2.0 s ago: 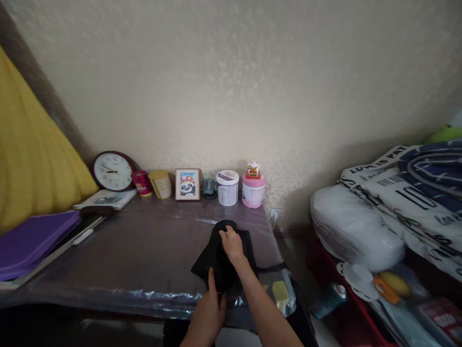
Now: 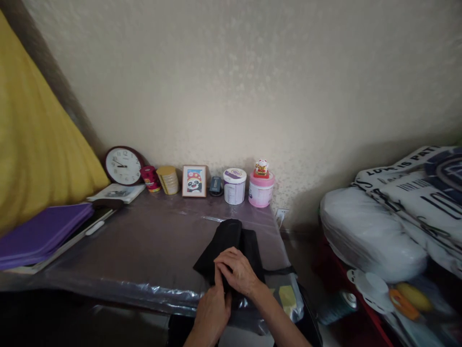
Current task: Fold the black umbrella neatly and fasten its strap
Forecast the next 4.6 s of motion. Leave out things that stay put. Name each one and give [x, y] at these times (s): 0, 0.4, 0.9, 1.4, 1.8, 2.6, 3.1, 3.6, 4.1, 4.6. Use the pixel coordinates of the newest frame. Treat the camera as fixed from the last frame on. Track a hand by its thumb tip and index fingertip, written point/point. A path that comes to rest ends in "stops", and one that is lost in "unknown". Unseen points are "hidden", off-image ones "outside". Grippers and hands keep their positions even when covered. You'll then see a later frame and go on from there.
right hand: [221, 262]/[214, 261] [224, 236]/[219, 236] [261, 234]/[257, 232] [258, 244]/[255, 241] [247, 254]/[243, 248] [260, 249]/[257, 250] [256, 241]/[253, 246] [259, 242]/[256, 244] [255, 234]/[252, 234] [229, 229]/[230, 226]

